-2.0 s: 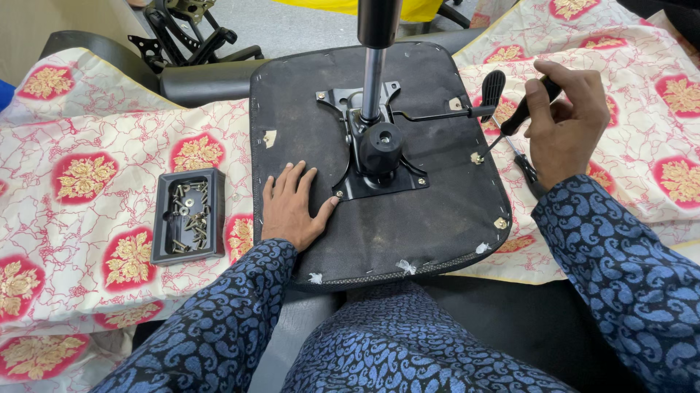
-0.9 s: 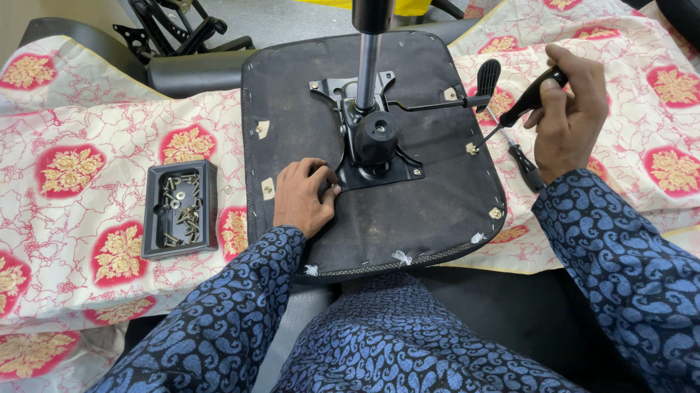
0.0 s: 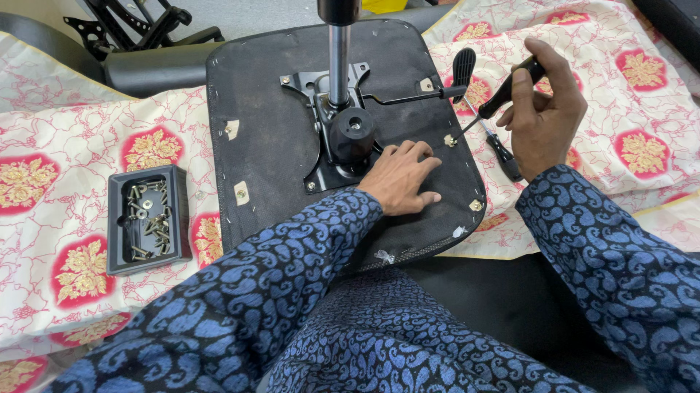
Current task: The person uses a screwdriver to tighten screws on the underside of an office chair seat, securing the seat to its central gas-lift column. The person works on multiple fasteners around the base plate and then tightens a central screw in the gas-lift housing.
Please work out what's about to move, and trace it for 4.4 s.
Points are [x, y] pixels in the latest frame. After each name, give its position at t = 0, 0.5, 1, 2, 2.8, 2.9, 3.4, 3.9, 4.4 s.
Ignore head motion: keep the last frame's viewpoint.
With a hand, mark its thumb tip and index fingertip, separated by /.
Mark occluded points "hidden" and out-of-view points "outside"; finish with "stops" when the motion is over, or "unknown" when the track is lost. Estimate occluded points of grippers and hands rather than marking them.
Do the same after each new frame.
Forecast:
right hand: [520, 77]/[527, 47] [512, 87]/[521, 50] [522, 85]/[524, 46] [507, 70]/[522, 32] [503, 59]/[512, 47] [520, 49]/[519, 31] [504, 61]/[513, 45] [514, 58]/[517, 40] [519, 59]/[517, 39]

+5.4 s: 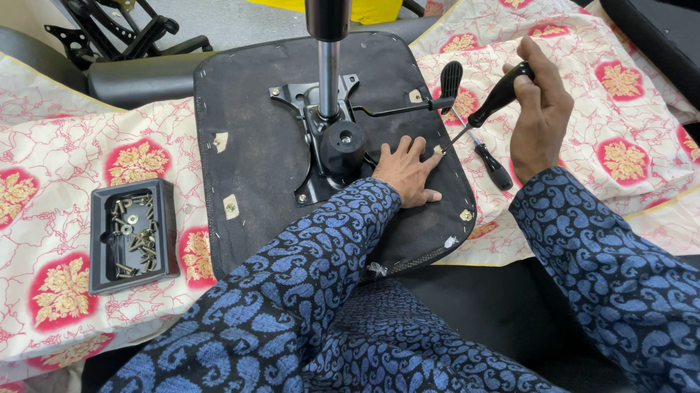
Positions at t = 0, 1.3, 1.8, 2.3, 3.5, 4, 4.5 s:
right hand: [524, 82]/[527, 45] [512, 74]/[515, 48] [520, 78]/[524, 44] [521, 82]/[524, 42] [514, 80]/[520, 48] [517, 83]/[527, 43] [516, 74]/[519, 44]

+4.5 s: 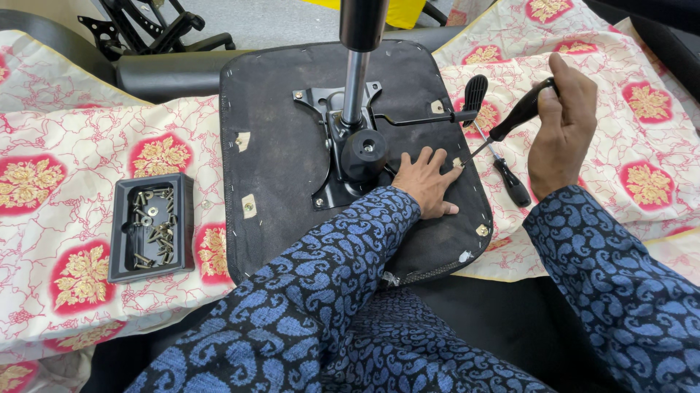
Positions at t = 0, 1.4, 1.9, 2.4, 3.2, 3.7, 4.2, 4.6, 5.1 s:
long black-handled screwdriver: [503, 129] [500, 131] [503, 131] [502, 131] [501, 128] [501, 129] [503, 130] [500, 132] [542, 129]
right hand: [547, 90]/[552, 61] [547, 96]/[550, 62] [547, 96]/[550, 64] [534, 92]/[535, 71] [529, 94]/[542, 60] [521, 100]/[539, 70] [525, 103]/[545, 70] [513, 104]/[534, 78] [603, 108]/[624, 98]

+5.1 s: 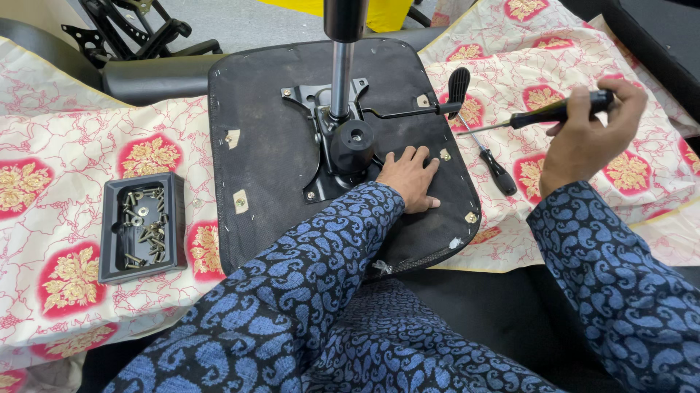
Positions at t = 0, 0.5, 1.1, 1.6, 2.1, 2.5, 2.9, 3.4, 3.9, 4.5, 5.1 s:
long black-handled screwdriver: [525, 119] [495, 147] [488, 154] [483, 165] stops
black-handled screwdriver: [486, 155] [486, 155] [471, 157] stops
left hand: [437, 206]/[435, 160] [436, 210]/[434, 163] [432, 214]/[433, 167] [365, 199]/[365, 188] [159, 223]/[152, 219] [166, 242]/[147, 224] [152, 237]/[142, 225] [166, 242]/[149, 220] [135, 247]/[135, 221] [169, 215]/[161, 202] [171, 212]/[165, 201]
right hand: [582, 96]/[601, 86] [532, 158]/[534, 154] [479, 174]/[486, 162] [398, 147]/[395, 140] [309, 215]/[302, 207] [320, 221]/[313, 219] stops

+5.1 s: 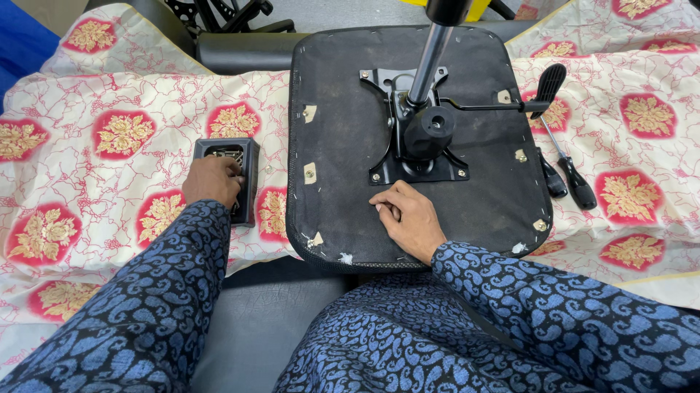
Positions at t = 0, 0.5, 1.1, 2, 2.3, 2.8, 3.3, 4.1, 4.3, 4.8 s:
small metal screw: hidden [219, 155] [379, 184] [511, 70] [504, 81] [508, 95] [507, 95] [510, 93] [507, 94] [503, 93]
left hand: [241, 181]/[237, 170] [215, 150]/[212, 144] [377, 186]/[379, 171] [364, 151]/[347, 130] [361, 146]/[345, 131] stops
right hand: [380, 207]/[374, 204] [380, 206]/[373, 203] [387, 190]/[379, 177] [513, 74]/[514, 62] [506, 80]/[503, 74] [512, 99]/[509, 92] [511, 98]/[510, 88] [510, 98]/[513, 88] [506, 99]/[516, 91] [610, 76]/[614, 80]

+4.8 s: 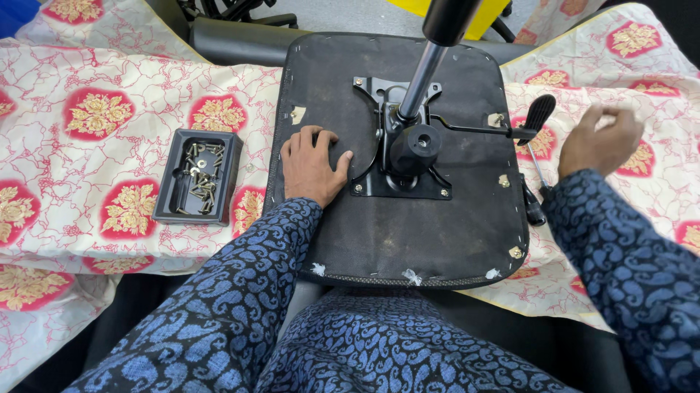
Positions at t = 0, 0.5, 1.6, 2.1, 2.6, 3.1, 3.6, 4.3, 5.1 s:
black-handled screwdriver: [525, 188] [526, 176] [550, 90] [551, 92] [552, 89] [553, 86] [552, 88] [552, 87] [544, 83]
right hand: [597, 115]/[600, 119] [529, 188]/[541, 185] [568, 72]/[610, 50] [563, 72]/[596, 48] [564, 69]/[598, 43] [568, 65]/[598, 44] [566, 68]/[600, 45] [566, 68]/[600, 44] [570, 48]/[589, 16]

